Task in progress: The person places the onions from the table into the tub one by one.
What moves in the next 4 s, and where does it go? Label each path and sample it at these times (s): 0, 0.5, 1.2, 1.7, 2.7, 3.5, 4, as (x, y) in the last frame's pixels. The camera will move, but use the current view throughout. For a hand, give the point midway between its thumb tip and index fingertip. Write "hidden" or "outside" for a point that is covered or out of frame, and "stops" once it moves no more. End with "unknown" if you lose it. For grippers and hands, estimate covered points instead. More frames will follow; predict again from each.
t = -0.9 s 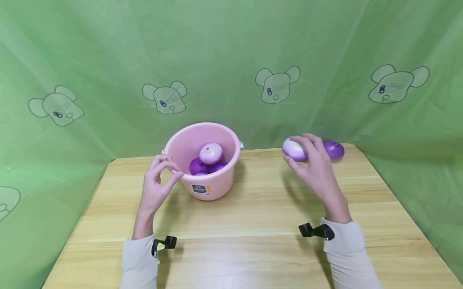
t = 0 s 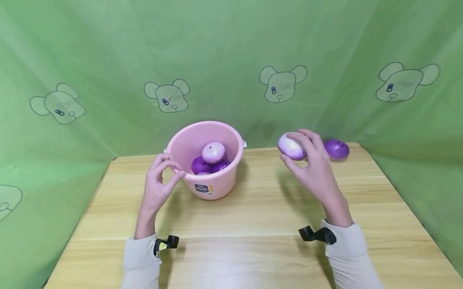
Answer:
white and purple onion: (292, 146) (282, 141) (254, 141) (243, 143) (219, 151) (213, 159) (217, 170)
right hand: (296, 146) (285, 143) (258, 143) (247, 146) (224, 152) (218, 159) (224, 158)

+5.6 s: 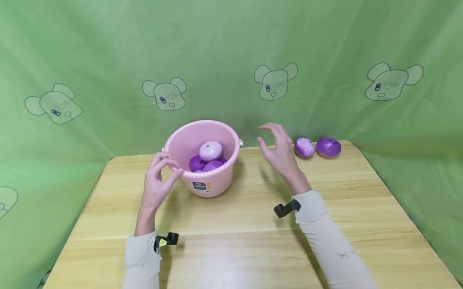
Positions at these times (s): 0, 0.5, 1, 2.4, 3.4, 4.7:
right hand: (270, 133) (277, 134) (287, 132) (307, 135) (306, 140) (308, 141)

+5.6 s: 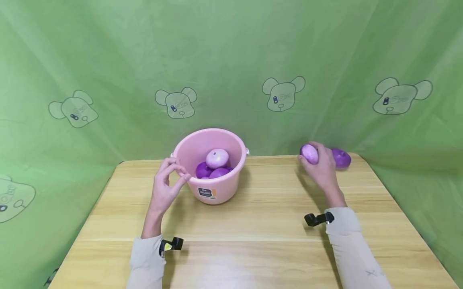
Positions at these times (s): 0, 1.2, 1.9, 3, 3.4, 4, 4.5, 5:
purple onion with pale patch: (310, 153) (311, 151) (311, 151) (305, 150) (303, 149) (297, 150) (292, 151) (286, 153)
right hand: (315, 149) (315, 146) (314, 148) (308, 147) (305, 147) (300, 148) (295, 150) (288, 153)

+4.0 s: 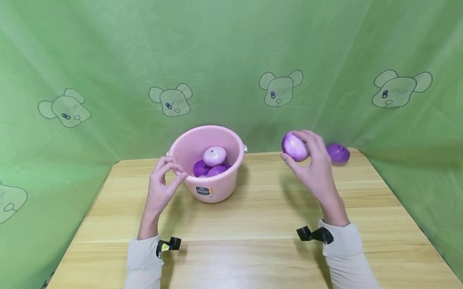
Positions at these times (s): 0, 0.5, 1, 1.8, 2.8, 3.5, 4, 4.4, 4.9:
purple onion with pale patch: (295, 146) (290, 148) (284, 150) (274, 152) (261, 151) (245, 145) (233, 146) (226, 148) (219, 154)
right hand: (298, 145) (293, 146) (287, 149) (277, 152) (264, 153) (249, 145) (238, 146) (230, 149) (224, 154)

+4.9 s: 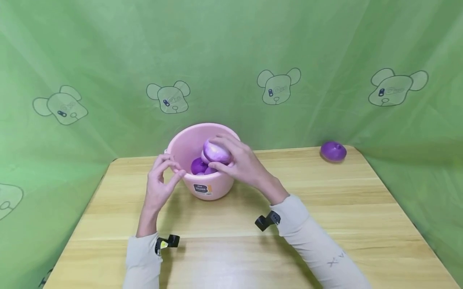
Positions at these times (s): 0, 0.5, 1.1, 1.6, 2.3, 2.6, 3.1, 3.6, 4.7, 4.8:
purple onion with pale patch: (217, 152) (192, 164) stops
right hand: (222, 152) (218, 158) (225, 157) (253, 142) (293, 137) (303, 137) (311, 136) (320, 134) (338, 139) (338, 140)

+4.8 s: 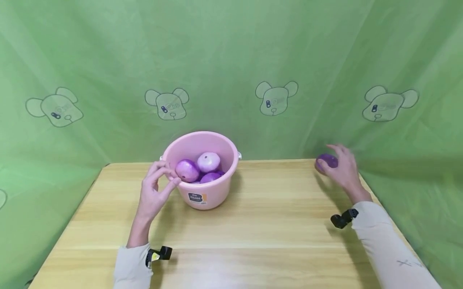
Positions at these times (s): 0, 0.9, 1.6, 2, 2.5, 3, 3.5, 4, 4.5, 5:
dark purple onion: (327, 164) (325, 164) (324, 166) (323, 168) (322, 168) (322, 168) (321, 166) (316, 159) stops
right hand: (333, 152) (328, 162) (328, 166) (328, 168) (326, 168) (325, 167) (324, 165) (318, 158) (316, 153) (320, 152)

